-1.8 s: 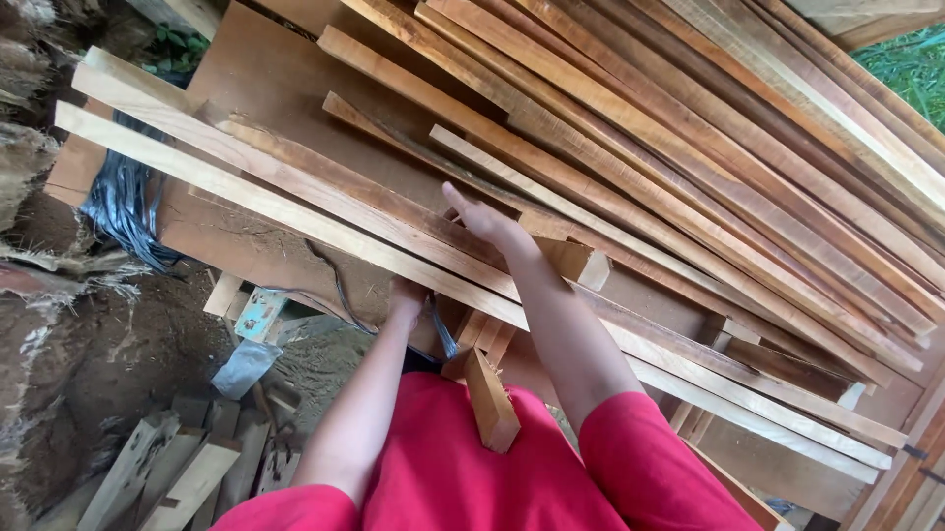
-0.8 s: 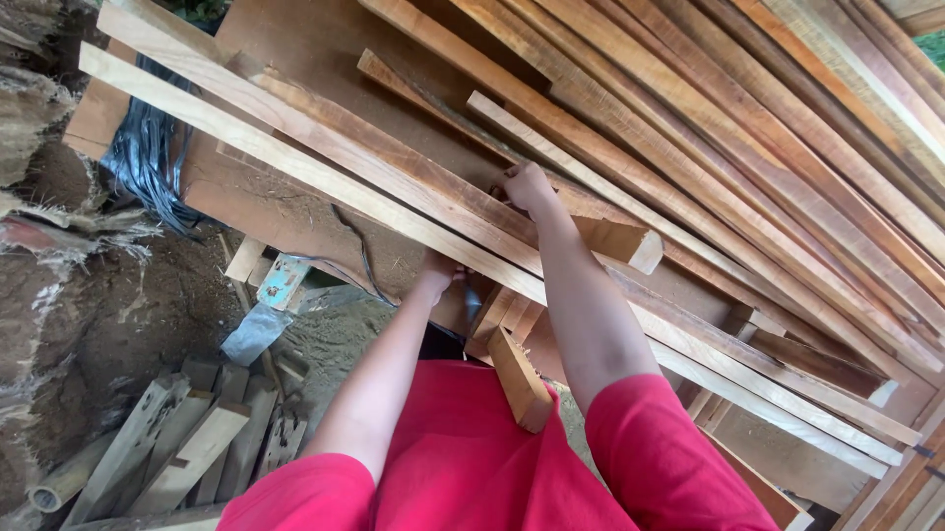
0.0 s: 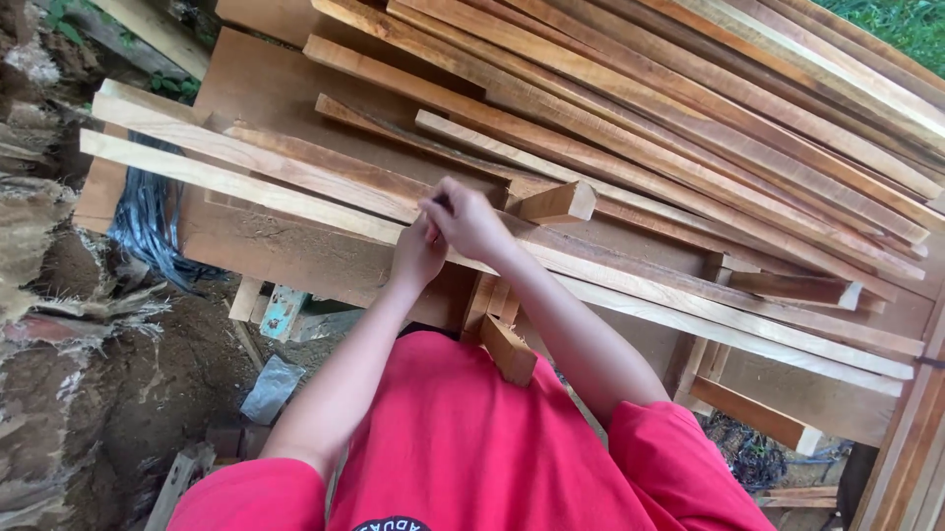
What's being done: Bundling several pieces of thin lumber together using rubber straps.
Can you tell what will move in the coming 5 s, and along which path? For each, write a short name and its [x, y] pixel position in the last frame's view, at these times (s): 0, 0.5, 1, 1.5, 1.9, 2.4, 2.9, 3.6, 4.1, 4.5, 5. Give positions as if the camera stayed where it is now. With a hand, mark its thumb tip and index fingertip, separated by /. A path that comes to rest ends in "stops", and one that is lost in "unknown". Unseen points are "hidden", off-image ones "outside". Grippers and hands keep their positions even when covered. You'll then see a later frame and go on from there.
black rubber strap: [431, 229] [434, 240] [429, 181] [441, 225] [451, 194] [451, 193] [431, 192] [451, 206] [456, 188] [453, 166] [437, 194]
left hand: [451, 226]/[445, 226] [446, 215]/[455, 225] [433, 233]/[434, 227] [479, 152]/[476, 149] [444, 224]/[431, 224] [451, 231]/[435, 213] [431, 234]/[435, 235] [472, 161]/[464, 160] [443, 227]/[453, 231] [467, 206]/[464, 216] [455, 205]/[459, 209]
right hand: [424, 207]/[428, 210] [452, 208]/[447, 203] [450, 191]/[443, 188] [446, 201]/[451, 217] [447, 201]/[450, 217] [450, 199]/[451, 218] [464, 194]/[459, 191] [459, 201]/[456, 202] [488, 110]/[477, 108] [450, 132]/[435, 137] [480, 181]/[460, 163]

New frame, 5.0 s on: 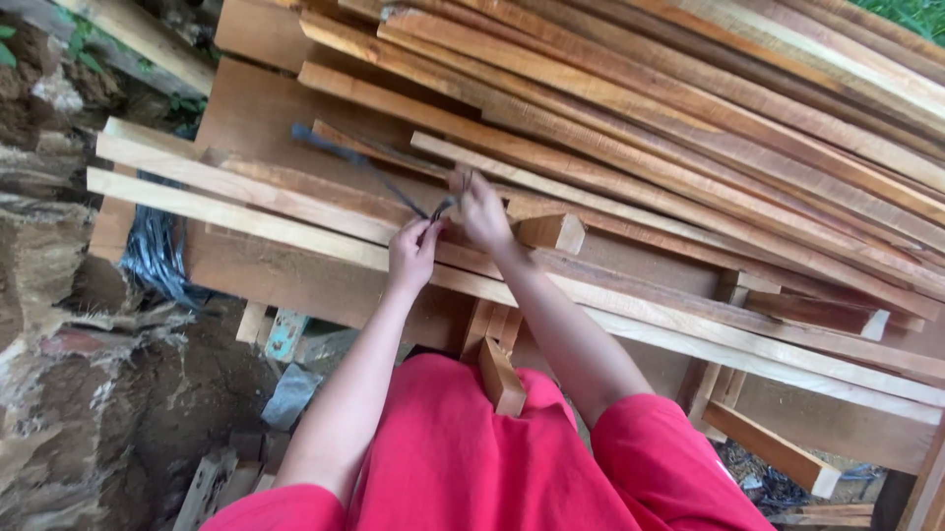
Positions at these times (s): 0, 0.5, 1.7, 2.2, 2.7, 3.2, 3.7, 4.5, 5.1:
black rubber strap: [421, 214] [438, 214] [429, 236] [426, 241] [414, 237] [431, 238] [437, 252] [442, 246] [451, 239]
left hand: [440, 223]/[445, 228] [431, 240]/[431, 242] [415, 230]/[407, 227] [442, 240]/[442, 237] [443, 235]/[439, 233] [429, 228]/[433, 230] [433, 256]/[437, 257] [434, 254]/[443, 266] [453, 266]/[446, 284]
right hand: [463, 200]/[443, 183] [453, 211]/[448, 225] [432, 235]/[438, 251] [443, 214]/[441, 231] [449, 234]/[445, 231] [447, 216]/[438, 230] [453, 206]/[456, 213] stops

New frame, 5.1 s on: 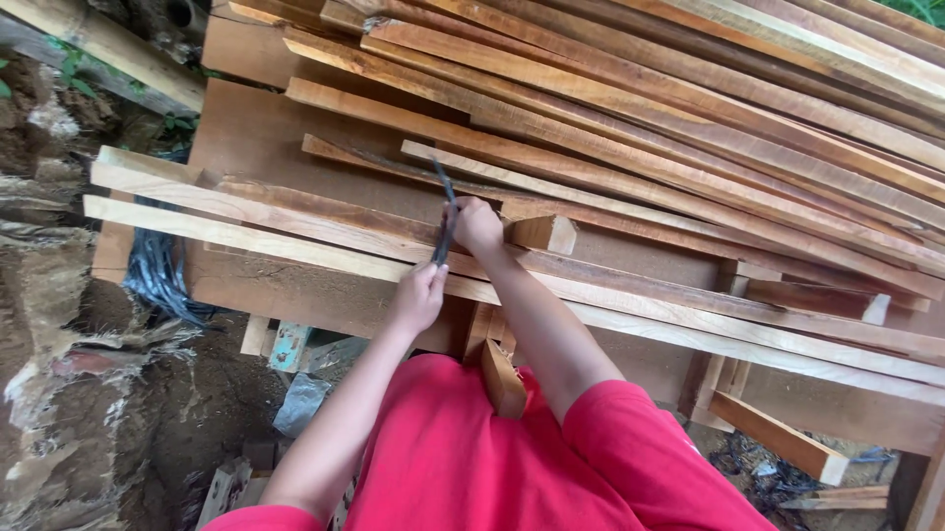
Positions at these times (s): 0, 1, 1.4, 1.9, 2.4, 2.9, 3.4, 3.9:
black rubber strap: [444, 240] [423, 234] [438, 205] [448, 238] [433, 231] [424, 223] [437, 227] [433, 217]
left hand: [447, 268]/[442, 287] [426, 242]/[433, 272] [444, 194]/[446, 231] [451, 266]/[446, 288] [430, 261]/[436, 291] [428, 232]/[435, 262] [440, 247]/[444, 282] [409, 163]/[417, 193]
right hand: [450, 212]/[448, 219] [446, 218]/[457, 231] [452, 218]/[457, 231] [448, 215]/[451, 224] [438, 207]/[431, 208] [440, 202]/[437, 210] [447, 204]/[440, 214] [438, 195]/[442, 210]

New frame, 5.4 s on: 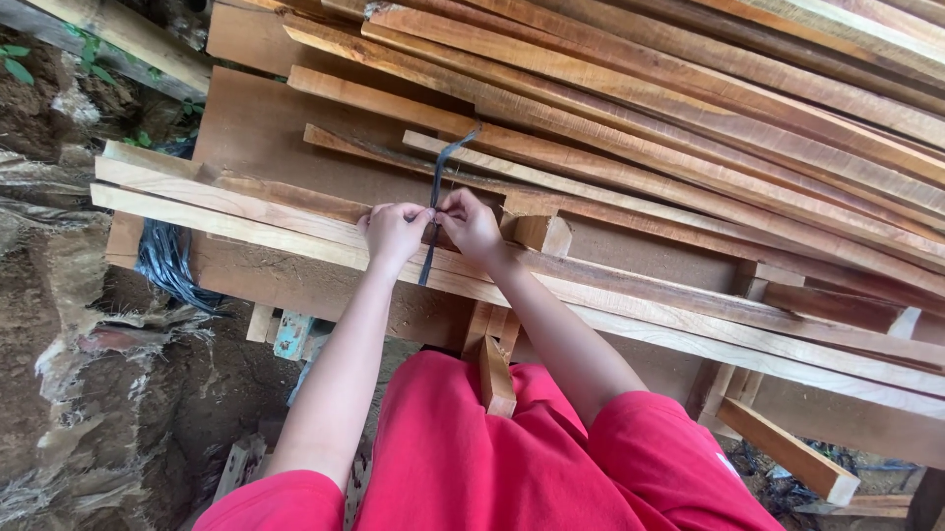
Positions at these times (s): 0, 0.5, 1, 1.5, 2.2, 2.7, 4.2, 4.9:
left hand: [429, 213]/[426, 215] [428, 213]/[425, 216] [426, 216]/[423, 218] [429, 218]/[427, 219] [430, 216]/[428, 217] [426, 203]/[417, 209] [433, 212]/[411, 183] [475, 290]/[455, 231]
right hand: [437, 216]/[444, 207] [441, 211]/[457, 181] [434, 216]/[425, 210] [441, 216]/[439, 215] [440, 222]/[443, 216] [447, 224]/[455, 227] [473, 276]/[479, 250] [506, 305]/[512, 249]

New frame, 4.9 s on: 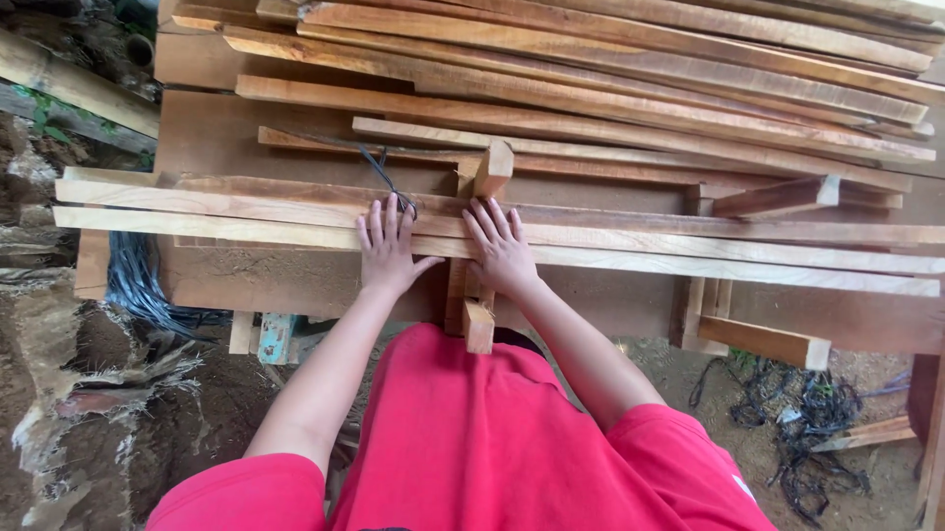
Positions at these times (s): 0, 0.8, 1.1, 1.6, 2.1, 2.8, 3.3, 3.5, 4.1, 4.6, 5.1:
black rubber strap: hidden hidden hidden hidden hidden [183, 292] [169, 207] [199, 168] [382, 166] [524, 218] [611, 259]
bundle of long thin wooden strips: [472, 230] [467, 227] [501, 227] stops
left hand: [441, 261]/[410, 205] [435, 266]/[410, 203] [393, 262]/[392, 248] [184, 324]/[189, 320] [160, 304]/[161, 285] [177, 313]/[173, 284] [179, 313]/[173, 284] [175, 310]/[178, 290] [341, 241]/[341, 226] [529, 273]/[532, 263] [617, 278]/[622, 289]
right hand: [473, 269]/[467, 212] [471, 271]/[466, 212] [469, 256]/[466, 222] [200, 299]/[206, 283] [185, 267]/[214, 261] [171, 271]/[175, 270] [175, 193]/[171, 198] [201, 163]/[197, 168] [389, 172]/[380, 169] [532, 201]/[517, 190] [648, 237]/[611, 231]

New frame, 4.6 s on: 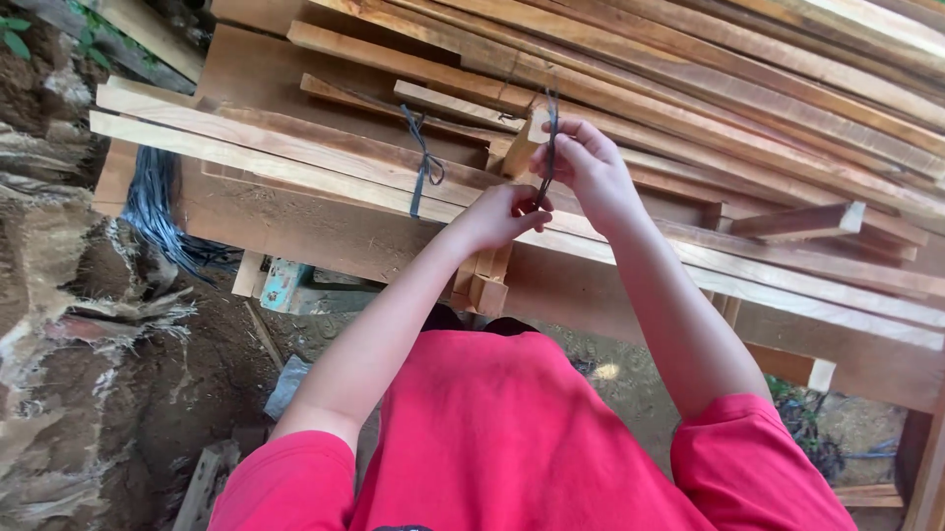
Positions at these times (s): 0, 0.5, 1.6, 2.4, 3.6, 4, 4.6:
black rubber strap: [549, 159] [628, 216] [653, 328] [608, 304] hidden hidden [653, 216]
left hand: [546, 219]/[549, 212] [633, 235]/[636, 247] [601, 352]/[589, 327] [601, 284]/[603, 292] [655, 227]/[624, 228] [658, 232]/[642, 238] [695, 202]/[688, 182]
right hand: [561, 137]/[548, 125] [669, 196]/[632, 193] [689, 286]/[674, 295] [642, 296]/[637, 298] [607, 308]/[601, 311] [593, 305]/[591, 311] [609, 315]/[607, 327]

